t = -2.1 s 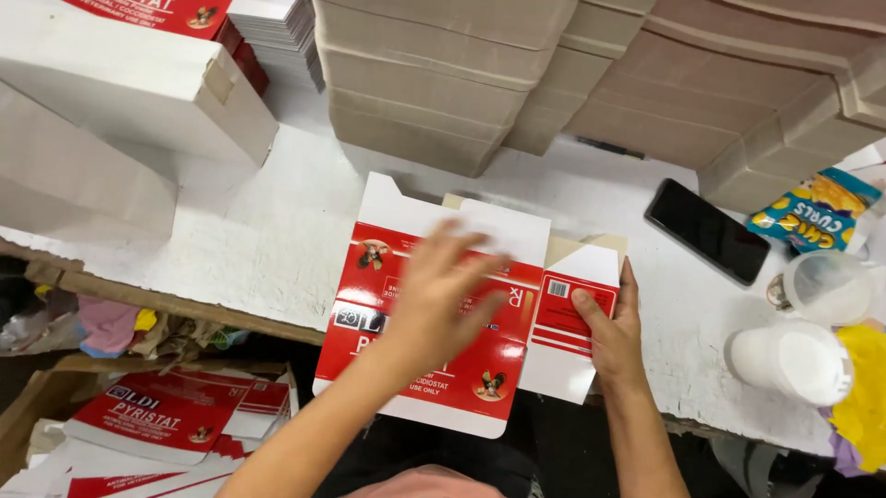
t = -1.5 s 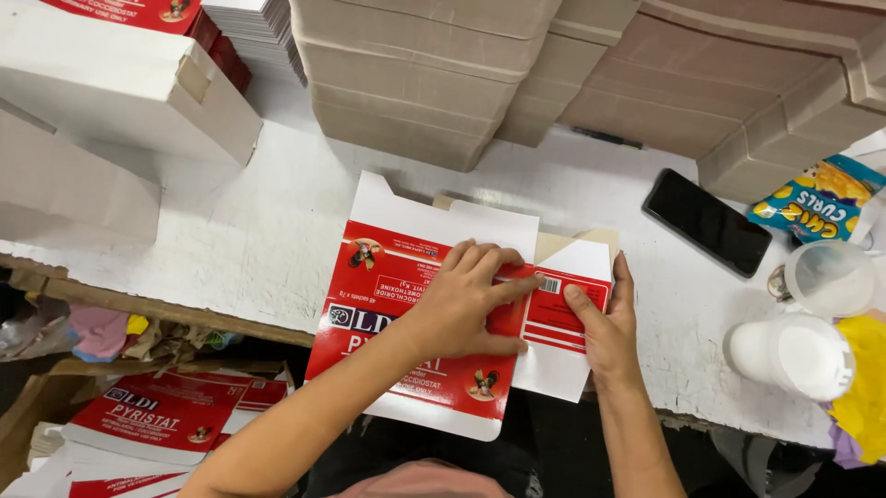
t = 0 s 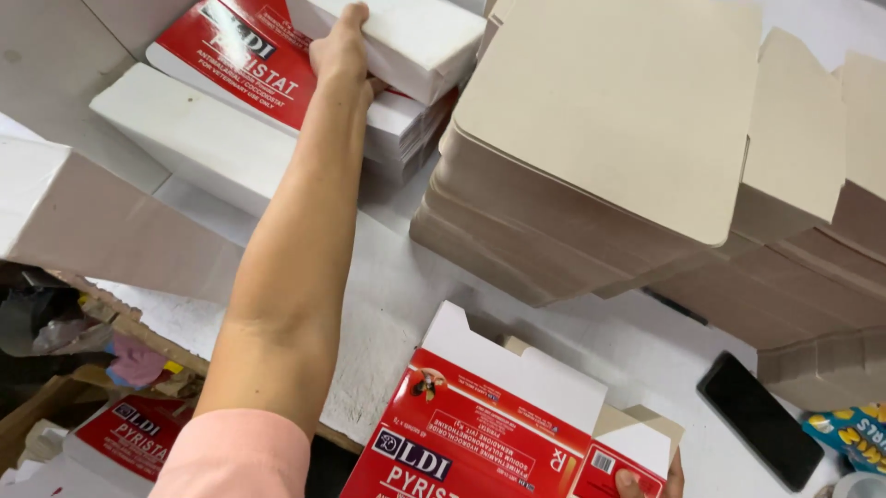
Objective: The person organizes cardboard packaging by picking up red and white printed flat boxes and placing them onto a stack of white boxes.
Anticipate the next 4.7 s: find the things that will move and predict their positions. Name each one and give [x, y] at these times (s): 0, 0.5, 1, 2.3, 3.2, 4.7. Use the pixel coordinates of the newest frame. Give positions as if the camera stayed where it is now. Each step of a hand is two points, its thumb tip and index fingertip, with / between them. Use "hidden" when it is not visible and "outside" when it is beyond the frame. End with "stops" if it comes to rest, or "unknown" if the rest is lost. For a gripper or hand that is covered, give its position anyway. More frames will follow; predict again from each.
bunch of red and white flat cartons: [491, 436] [499, 431] [498, 434] [180, 349] [300, 11] [321, 54]
white wrapped rectangular box: [401, 37] hidden hidden [670, 136] stops
right hand: [629, 461]/[656, 416] [626, 446]/[670, 419] [628, 449]/[671, 425] [544, 410]/[509, 346] [476, 358]/[509, 324] [473, 366]/[507, 330]

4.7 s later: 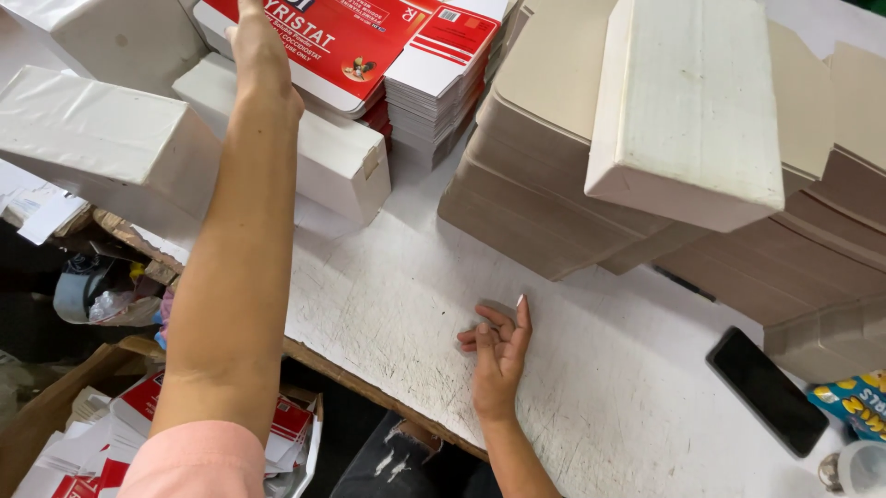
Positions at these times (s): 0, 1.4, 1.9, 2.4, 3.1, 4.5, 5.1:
bunch of red and white flat cartons: [353, 30] [338, 13] outside [322, 14] [322, 14] hidden hidden
white wrapped rectangular box: [688, 111] hidden [429, 4] [431, 6] [431, 6] hidden hidden
red and white Pyristat carton blank: hidden hidden hidden hidden [764, 104] [564, 446] [564, 441]
left hand: outside/[236, 26] [398, 104]/[337, 34] [393, 90]/[354, 37] [394, 83]/[332, 24] [590, 351]/[597, 322] [525, 450]/[521, 378] [518, 437]/[516, 373]

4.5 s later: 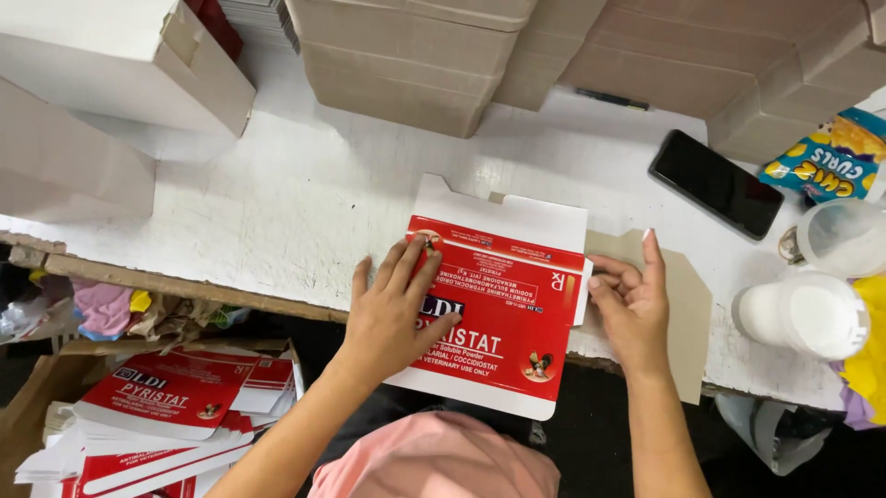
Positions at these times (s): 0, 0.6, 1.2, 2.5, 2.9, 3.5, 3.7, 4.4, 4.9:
white plastic glue jar: [803, 313] [803, 313] [837, 319] [823, 301] [789, 299] stops
left hand: [455, 318]/[432, 250] [446, 309]/[430, 250] [459, 352]/[462, 268] [456, 394]/[485, 322] [457, 398]/[480, 328] [468, 397]/[480, 331] [469, 397]/[481, 332] [450, 405]/[473, 338] [426, 392]/[460, 348]
right hand: [597, 277]/[655, 234] [578, 277]/[621, 227] [727, 305]/[813, 267] [769, 316]/[812, 300] [796, 331]/[818, 313] [593, 283]/[585, 262] [598, 282]/[586, 267] [666, 316]/[684, 281] [660, 295]/[728, 251]

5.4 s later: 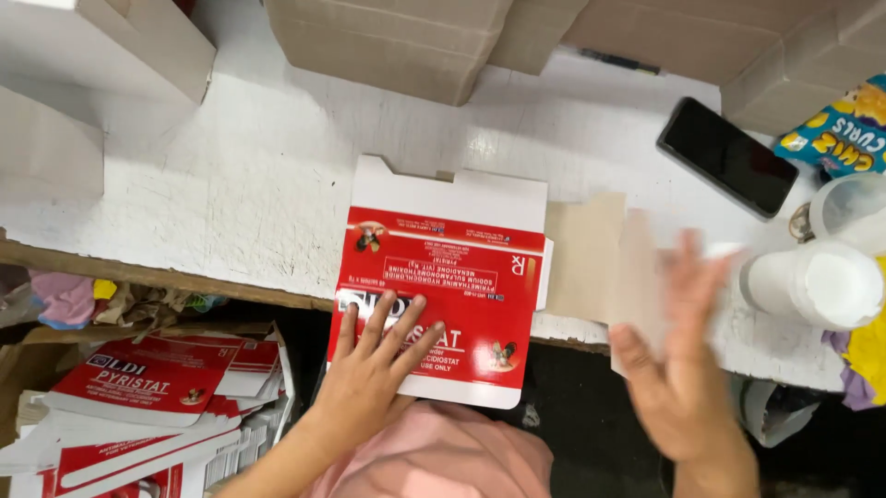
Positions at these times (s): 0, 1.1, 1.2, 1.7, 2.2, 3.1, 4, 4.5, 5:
red and white Pyristat carton blank: [457, 284] [460, 283] [461, 281] [448, 285] [449, 284] [560, 343] stops
red and white Pyristat carton blank: hidden hidden hidden hidden outside [409, 260] [459, 280] stops
left hand: [411, 388]/[439, 324] [548, 321]/[549, 259] [545, 320]/[546, 262] [549, 316]/[547, 256] [550, 319]/[548, 261] [430, 295]/[427, 255] [436, 310]/[433, 241] stops
right hand: [631, 304]/[748, 241] [550, 292]/[578, 241] [552, 287]/[583, 235] unknown

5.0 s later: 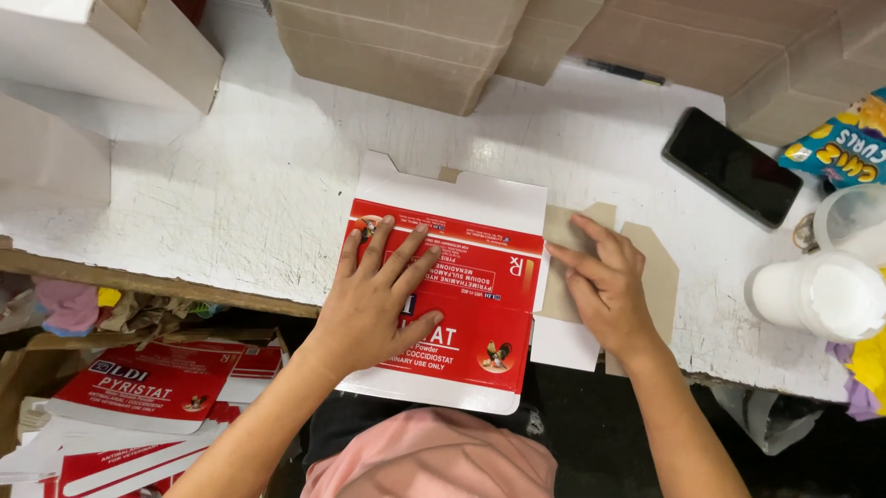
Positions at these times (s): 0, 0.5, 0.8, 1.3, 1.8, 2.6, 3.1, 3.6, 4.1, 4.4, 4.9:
red and white Pyristat carton blank: [460, 285] [458, 285] [458, 284] [456, 284] [462, 271] [463, 295] [452, 289] [454, 291] [455, 296] [426, 200] [481, 361]
left hand: [438, 317]/[432, 247] [439, 315]/[432, 248] [438, 315]/[433, 248] [438, 317]/[431, 249] [439, 317]/[431, 252] [438, 322]/[429, 255] [539, 321]/[543, 261] [539, 322]/[546, 262] [540, 321]/[543, 264] [535, 315]/[537, 280] [516, 323]/[515, 293]
right hand: [571, 275]/[548, 255] [565, 333]/[536, 310] [562, 336]/[537, 312] [650, 257]/[664, 218] [716, 248]/[733, 219] [549, 295]/[582, 242] [566, 271]/[603, 189] unknown

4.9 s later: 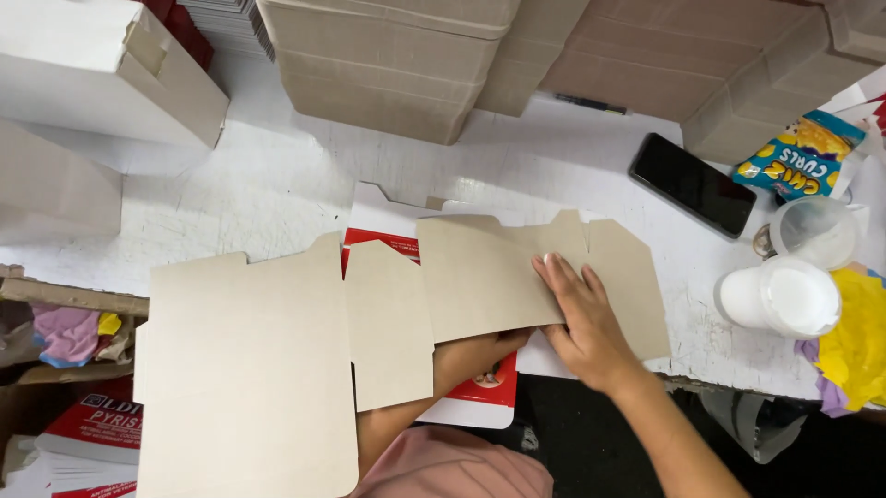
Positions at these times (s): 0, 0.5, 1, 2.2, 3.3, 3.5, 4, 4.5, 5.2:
red and white Pyristat carton blank: [471, 380] [547, 369] [547, 369] [547, 369] [547, 369] [547, 369] [547, 369] [547, 369] hidden
red and white Pyristat carton blank: [395, 325] [386, 295] [450, 317] stops
white plastic glue jar: [779, 297] [779, 297] [779, 297] [777, 302] [755, 310] stops
left hand: [500, 339]/[499, 313] [380, 337]/[378, 283] [431, 341]/[421, 279] [437, 437]/[443, 336] [440, 456]/[436, 359] [441, 455]/[436, 358] [443, 452]/[438, 357] [432, 444]/[436, 360] [434, 445]/[434, 356]
right hand: [546, 319]/[549, 250] [521, 343]/[559, 281] [552, 318]/[599, 262] [743, 330]/[794, 298] [549, 307]/[539, 288] [551, 305]/[539, 291] [563, 369]/[545, 350] [615, 345]/[663, 281] [537, 334]/[565, 277]

